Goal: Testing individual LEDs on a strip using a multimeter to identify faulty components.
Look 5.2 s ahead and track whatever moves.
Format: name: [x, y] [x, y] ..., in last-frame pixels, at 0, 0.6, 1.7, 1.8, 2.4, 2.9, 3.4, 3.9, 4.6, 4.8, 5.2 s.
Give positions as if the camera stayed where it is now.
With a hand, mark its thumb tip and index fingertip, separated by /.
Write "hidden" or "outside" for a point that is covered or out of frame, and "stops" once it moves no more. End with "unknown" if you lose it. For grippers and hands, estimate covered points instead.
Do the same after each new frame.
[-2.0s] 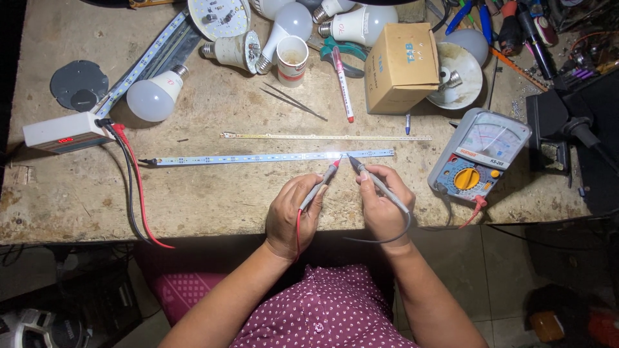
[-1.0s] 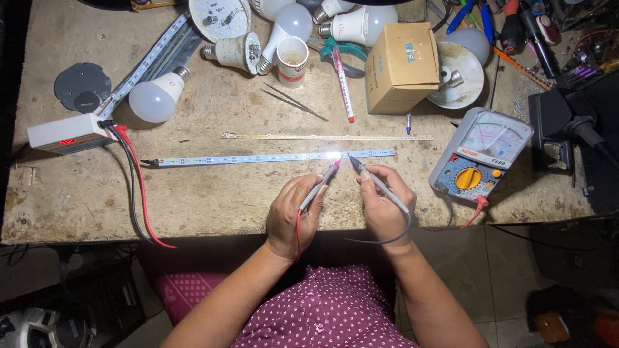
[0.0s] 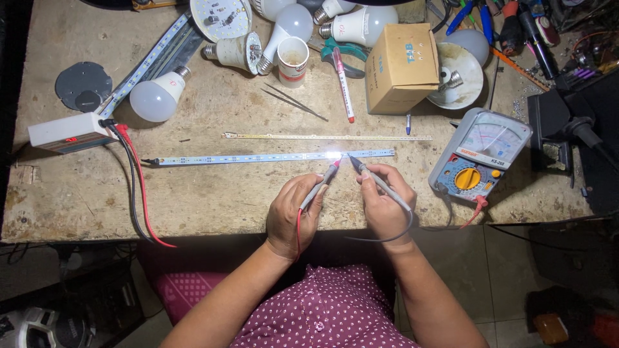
grey multimeter probe with red tip: [320, 186] [324, 187] [325, 186] [325, 186] [322, 186] [322, 187] [321, 187] [322, 188] [304, 189] stops
grey multimeter probe with black tip: [381, 183] [383, 181] [382, 181] [382, 181] [382, 180] [382, 181] [382, 183] [383, 183] [382, 186] [369, 186] [366, 179]
left hand: [325, 187]/[323, 179] [329, 192]/[327, 183] [328, 191]/[326, 181] [328, 191]/[326, 181] [326, 190]/[324, 180] [326, 190]/[324, 180] [325, 189]/[323, 181] [326, 191]/[324, 182] [311, 191]/[307, 183] stops
right hand: [368, 174]/[369, 167] [370, 173]/[370, 166] [368, 173]/[370, 166] [368, 173]/[370, 166] [369, 173]/[370, 166] [368, 174]/[370, 167] [369, 175]/[370, 169] [369, 175]/[371, 169] [365, 176]/[366, 169] [353, 174]/[353, 168] [350, 170]/[349, 164]

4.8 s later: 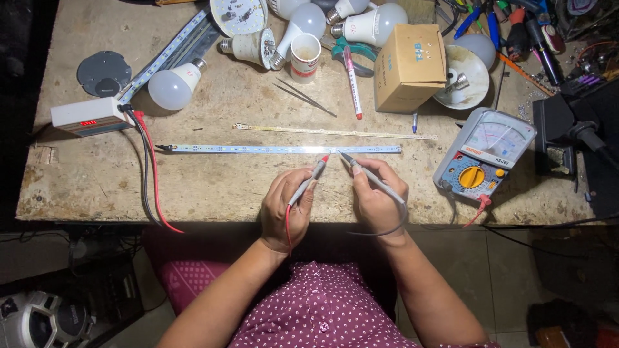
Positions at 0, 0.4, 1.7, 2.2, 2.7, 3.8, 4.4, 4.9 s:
grey multimeter probe with red tip: [309, 181] [311, 179] [307, 180] [307, 179] [314, 184] [320, 186] [315, 184] [314, 184]
left hand: [314, 182]/[311, 175] [316, 181]/[314, 174] [312, 180]/[308, 174] [312, 179]/[309, 174] [321, 187]/[318, 178] [324, 189]/[323, 179] [321, 187]/[319, 176] [319, 187]/[317, 176]

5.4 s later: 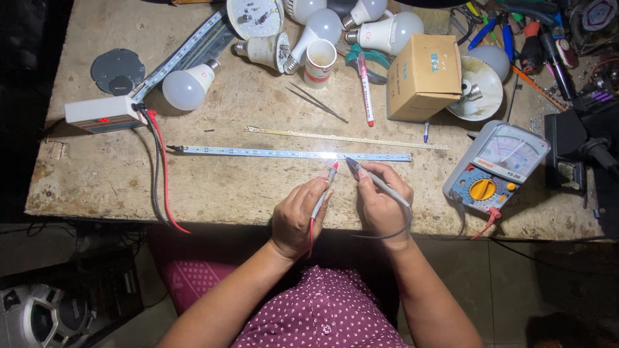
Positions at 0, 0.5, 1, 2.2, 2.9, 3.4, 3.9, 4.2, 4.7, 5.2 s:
grey multimeter probe with red tip: [325, 190] [325, 189] [325, 190] [324, 190] [324, 190] [332, 197] [332, 135] [348, 151] [361, 151] [379, 146]
grey multimeter probe with black tip: [378, 181] [378, 182] [379, 181] [379, 181] [379, 182] [380, 181] [388, 172] stops
left hand: [331, 194]/[329, 184] [331, 193]/[328, 183] [330, 192]/[329, 183] [329, 193]/[328, 181] [328, 194]/[327, 183] [336, 200]/[334, 191] [344, 144]/[336, 139] [354, 158]/[350, 149] [355, 155]/[354, 150] [370, 146]/[375, 142]

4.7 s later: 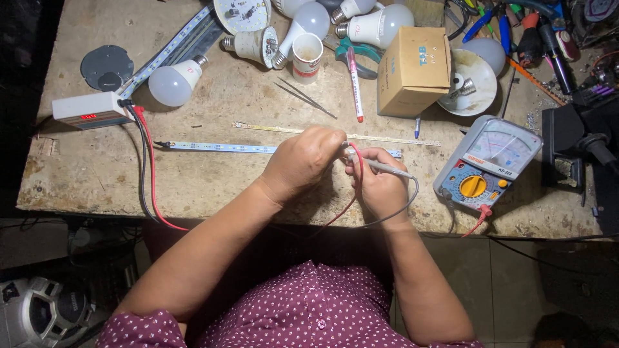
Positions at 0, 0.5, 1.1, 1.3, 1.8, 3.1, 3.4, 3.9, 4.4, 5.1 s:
grey multimeter probe with red tip: [344, 145] [364, 141] [378, 144] [375, 142] [367, 137] [312, 185] [311, 184] [307, 184] [277, 187] [282, 186]
grey multimeter probe with black tip: [377, 165] [379, 168] [381, 168] [381, 167] [379, 168] [373, 168] [373, 168] [373, 168] [344, 169] [344, 169]
left hand: [339, 149]/[338, 145] [354, 141]/[359, 137] [365, 157]/[361, 141] [363, 156]/[360, 141] [356, 144]/[362, 134] [319, 190]/[318, 177] [315, 187]/[315, 176] [312, 186]/[311, 176] [283, 189]/[280, 182] [287, 189]/[285, 179]
right hand: [353, 157]/[350, 156] [354, 160]/[354, 157] [354, 159]/[352, 155] [354, 159]/[352, 155] [355, 160]/[356, 156] [355, 161]/[353, 157] [354, 161]/[353, 157] [355, 161]/[353, 157] [326, 159]/[324, 154] [328, 160]/[326, 155]

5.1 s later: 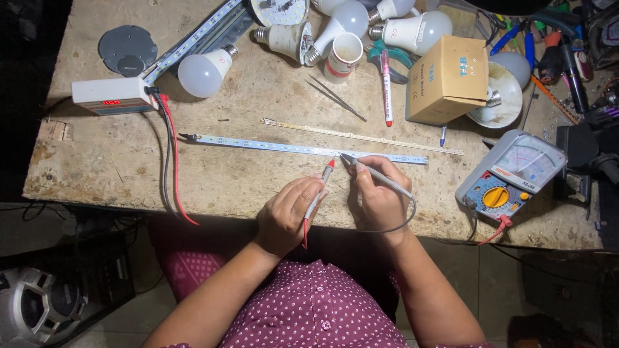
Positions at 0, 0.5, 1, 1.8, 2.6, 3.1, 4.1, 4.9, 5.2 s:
grey multimeter probe with red tip: [320, 189] [328, 191] [322, 193] [320, 191] [323, 193] [319, 192] [329, 192] [311, 179] [310, 179]
left hand: [324, 193]/[324, 183] [329, 200]/[332, 186] [328, 198]/[326, 186] [327, 195]/[324, 184] [326, 197]/[326, 187] [326, 196]/[323, 185] [335, 198]/[335, 187] [316, 181]/[313, 173] [318, 180]/[314, 174]

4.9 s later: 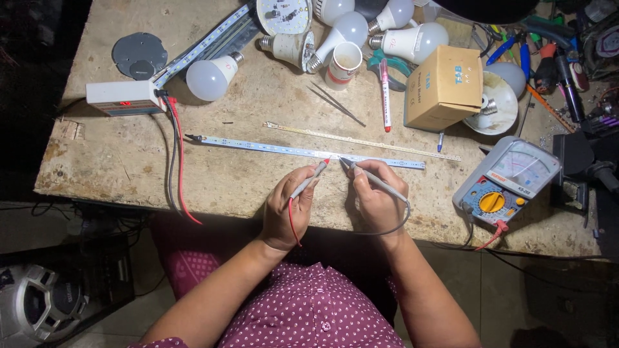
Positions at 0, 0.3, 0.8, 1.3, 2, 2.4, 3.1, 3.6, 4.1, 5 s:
grey multimeter probe with black tip: [374, 179] [374, 179] [373, 179] [371, 181] [358, 186] [359, 185] [360, 184] [360, 185] [360, 184] [370, 185]
right hand: [357, 170]/[355, 166] [359, 171]/[356, 166] [356, 171]/[355, 166] [353, 172]/[352, 166] [343, 176]/[345, 169] [344, 176]/[346, 168] [346, 176]/[346, 168] [345, 175]/[346, 167] [346, 175]/[346, 168] [354, 175]/[354, 167]

